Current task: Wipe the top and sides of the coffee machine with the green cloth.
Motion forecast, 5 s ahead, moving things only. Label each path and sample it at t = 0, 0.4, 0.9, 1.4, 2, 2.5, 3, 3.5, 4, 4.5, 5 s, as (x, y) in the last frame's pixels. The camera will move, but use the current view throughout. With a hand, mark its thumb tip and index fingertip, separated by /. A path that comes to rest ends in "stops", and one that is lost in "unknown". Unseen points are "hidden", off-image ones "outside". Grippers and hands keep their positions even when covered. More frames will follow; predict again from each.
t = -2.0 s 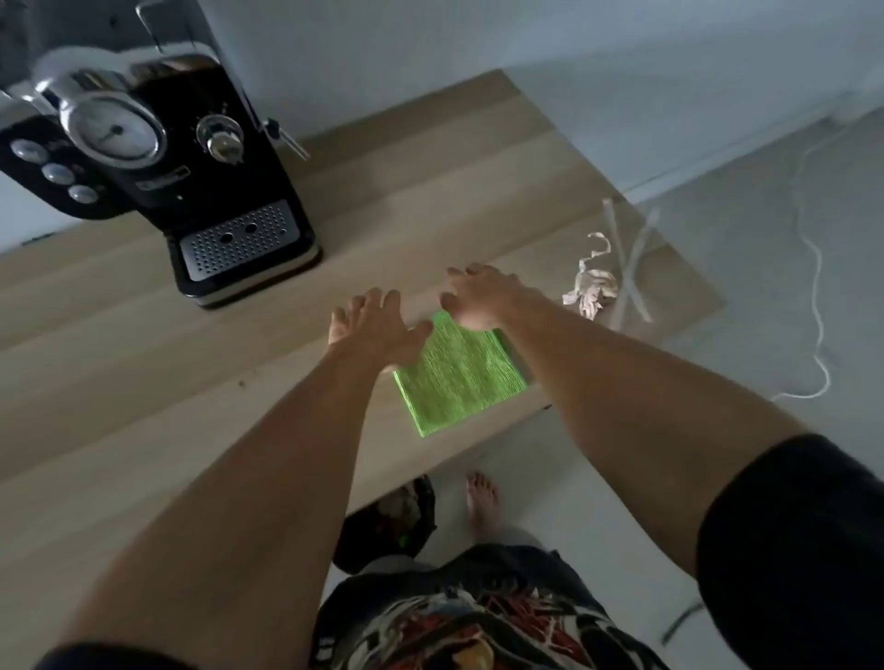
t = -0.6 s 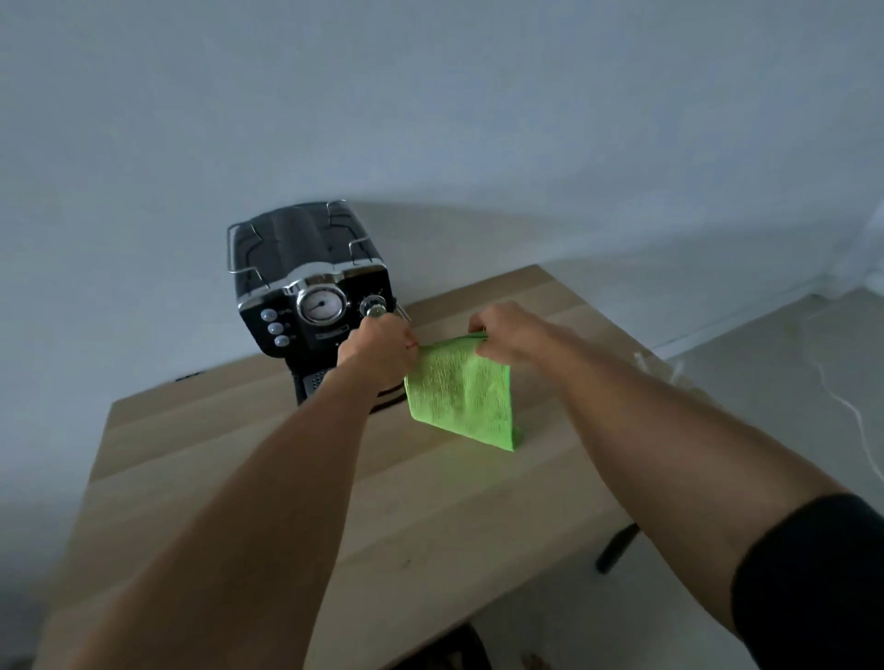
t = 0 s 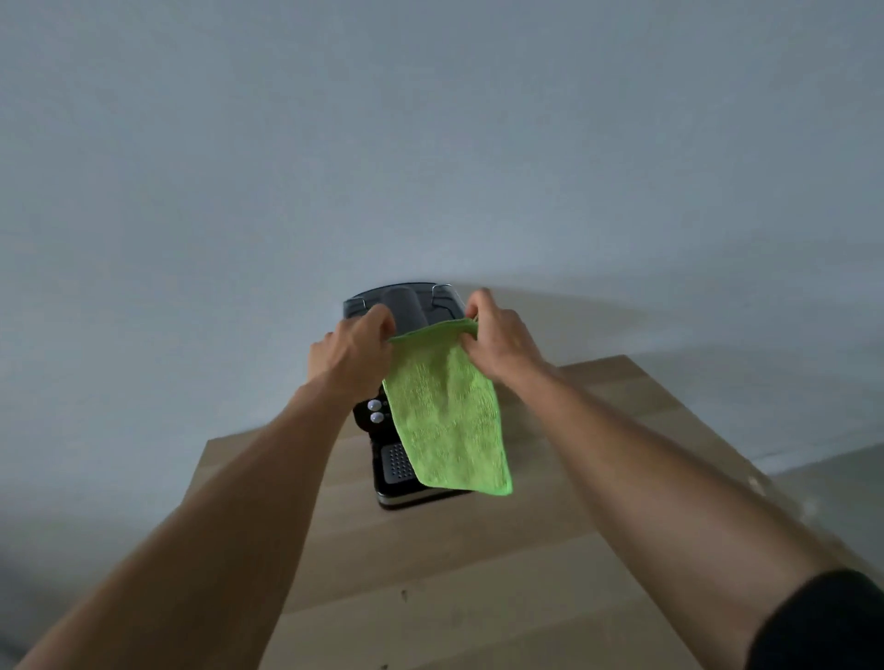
green cloth: (446, 406) (439, 394) (410, 373) (407, 372) (417, 356) (412, 343) (413, 328) (414, 327) (418, 329) (410, 326) (410, 333)
left hand: (384, 338)/(391, 332) (403, 334)/(403, 338) (364, 333)/(367, 314) (364, 340)/(349, 296) (362, 343)/(348, 291) (359, 340)/(348, 289) (361, 345)/(349, 290) stops
right hand: (468, 335)/(469, 315) (439, 337)/(444, 334) (397, 358)/(401, 352) (393, 352)/(388, 323) (380, 317)/(380, 292) (376, 303)/(378, 286) (370, 296)/(352, 291) (370, 299)/(345, 297) (378, 302)/(358, 301) (375, 298)/(345, 309) (369, 298)/(346, 300)

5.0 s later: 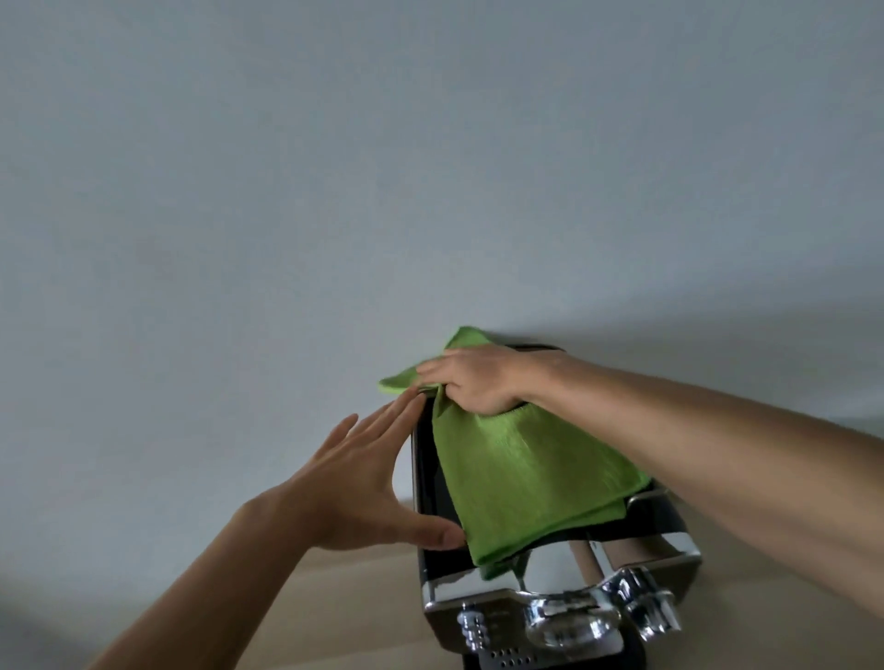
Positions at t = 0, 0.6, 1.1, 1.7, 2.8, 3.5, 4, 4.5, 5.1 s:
green cloth: (521, 450) (526, 472) (547, 460) (550, 436) (560, 444) (570, 446) (564, 443) (573, 487) (497, 460)
right hand: (449, 380)/(415, 378) (475, 386)/(456, 371) (495, 362)/(498, 345) (528, 354)/(502, 342) (533, 366)/(525, 364) (571, 366)/(552, 368) (563, 360)/(562, 360) (552, 418)/(548, 385) (450, 396)/(429, 385)

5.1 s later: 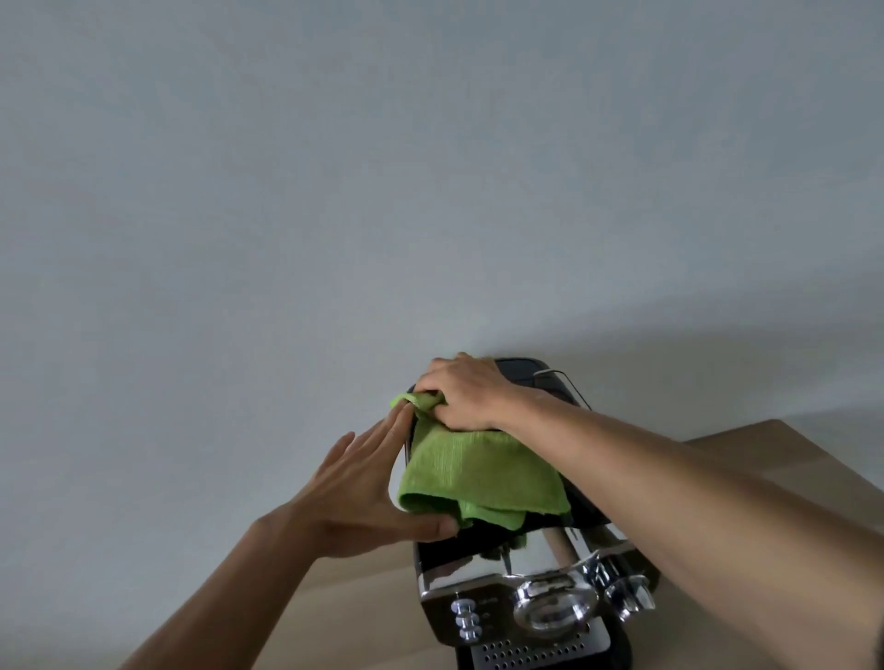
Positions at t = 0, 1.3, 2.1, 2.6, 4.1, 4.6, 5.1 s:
green cloth: (478, 466) (491, 503) (528, 452) (519, 487) (547, 506) (543, 495) (505, 553)
left hand: (452, 529)/(410, 392) (434, 541)/(405, 385) (440, 533)/(410, 393) (436, 539)/(407, 395) (439, 544)/(410, 397) (436, 543)/(411, 398) (426, 526)/(410, 403)
right hand: (432, 407)/(412, 399) (410, 458)/(389, 427) (471, 410)/(442, 395) (430, 468)/(392, 442) (484, 498)/(423, 525) (469, 483)/(412, 487) (484, 617)/(453, 561)

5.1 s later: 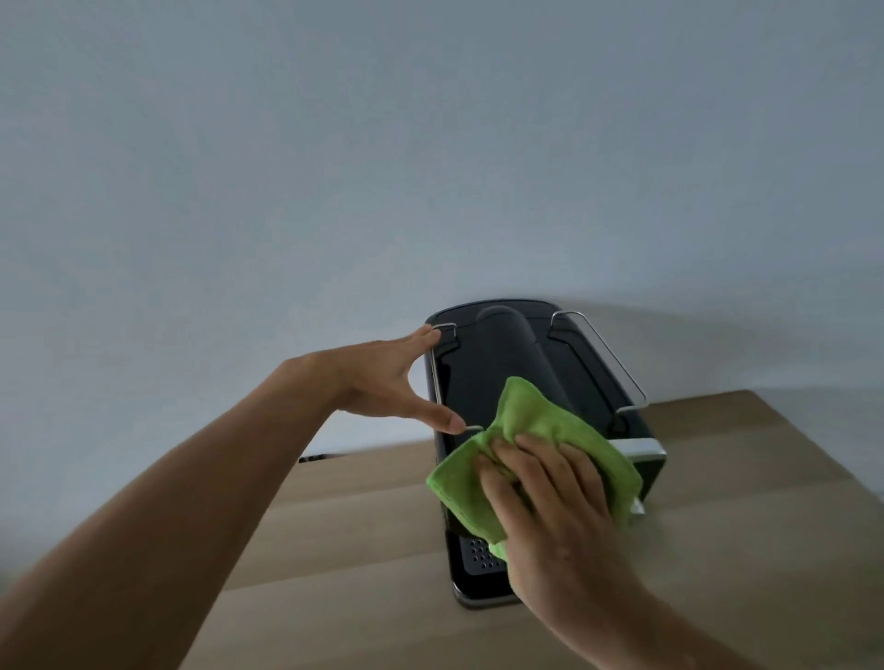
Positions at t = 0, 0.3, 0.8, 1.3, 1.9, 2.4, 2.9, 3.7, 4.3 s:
green cloth: (532, 459) (456, 514) (458, 532) (514, 526) (540, 561) (666, 572) outside (850, 382) (830, 372)
left hand: (462, 430)/(441, 327) (464, 429)/(444, 331) (465, 431)/(442, 335) (466, 432)/(442, 334) (471, 433)/(443, 335) (475, 435)/(446, 334) (488, 433)/(451, 329) (490, 437)/(463, 318) (500, 433)/(455, 321)
right hand: (509, 509)/(483, 463) (455, 525)/(446, 467) (428, 508)/(432, 456) (415, 478)/(433, 445) (487, 508)/(459, 475) (519, 481)/(514, 437) (672, 475)/(652, 432) (651, 420)/(590, 385) (622, 376)/(572, 357)

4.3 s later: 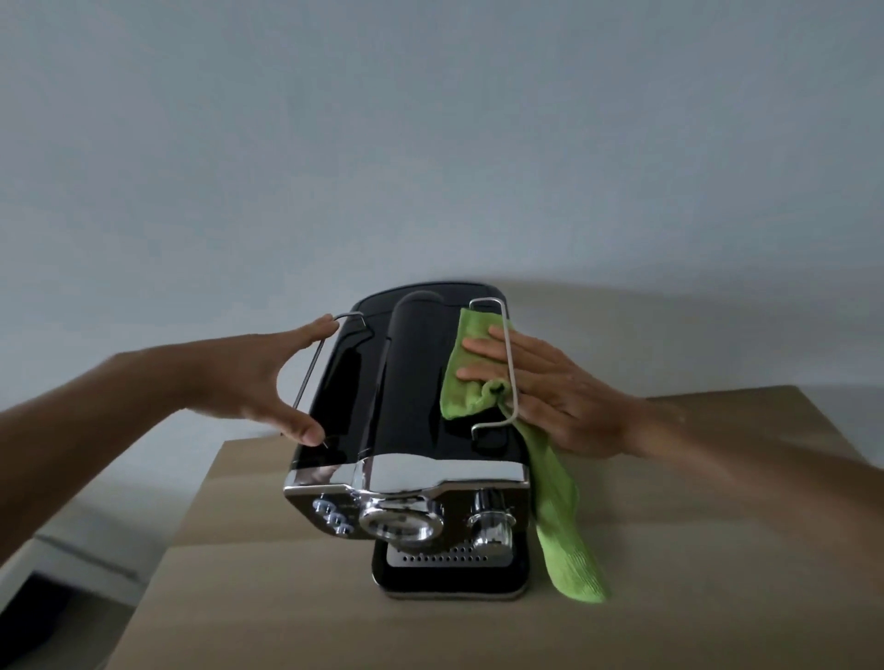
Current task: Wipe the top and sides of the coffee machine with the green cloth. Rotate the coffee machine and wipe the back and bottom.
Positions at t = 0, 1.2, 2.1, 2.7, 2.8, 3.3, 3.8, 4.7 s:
green cloth: (522, 439) (538, 399) (506, 541) outside outside outside stops
black and chrome coffee machine: (414, 442) (414, 442) (414, 442) (414, 442) (414, 442) (414, 442) (412, 466) (418, 452)
left hand: (323, 445)/(343, 313) (324, 443)/(341, 310) (311, 450)/(339, 321) (307, 452)/(344, 327) (309, 450)/(344, 327) (324, 464)/(348, 333) (328, 432)/(335, 358) (501, 432)/(415, 354)
right hand: (501, 383)/(462, 356) (465, 319)/(453, 295) (533, 438)/(519, 396) outside/(605, 597) outside/(594, 646) (602, 563)/(613, 508) (497, 406)/(492, 416) (474, 303)/(479, 305)

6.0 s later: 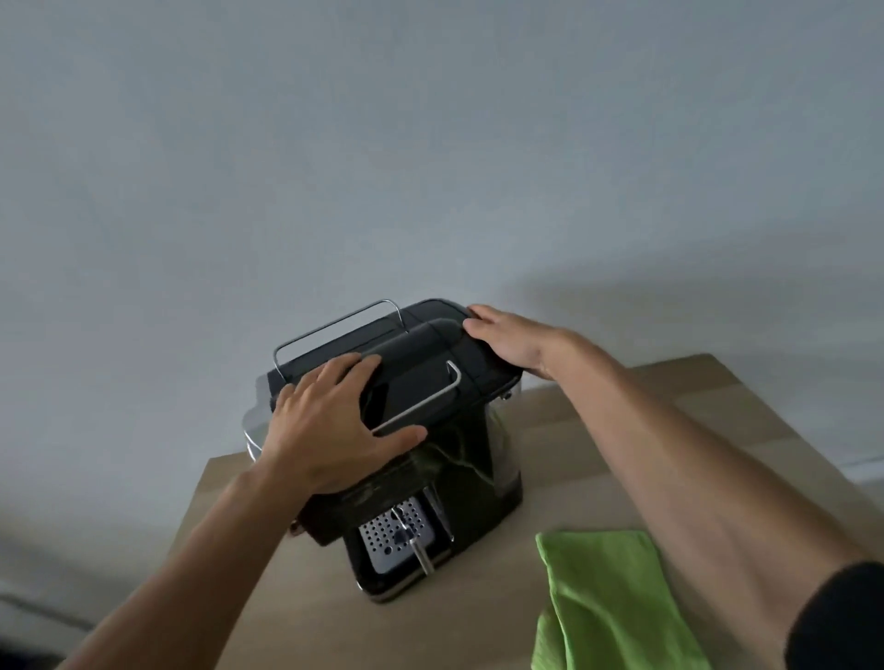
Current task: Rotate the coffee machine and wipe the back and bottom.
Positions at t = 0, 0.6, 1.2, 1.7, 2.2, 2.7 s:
green cloth: (615, 608) (615, 608) (615, 608) (610, 632) (520, 521) (507, 420)
left hand: (430, 428)/(381, 346) (420, 462)/(397, 355) (418, 463)/(412, 360) (470, 388)/(455, 326) (466, 396)/(459, 340) (465, 393)/(461, 338)
right hand: (464, 322)/(458, 320) (474, 347)/(487, 324) (472, 331)/(466, 329) (549, 564)/(592, 541) (571, 463)/(553, 459) (494, 331)/(472, 341)

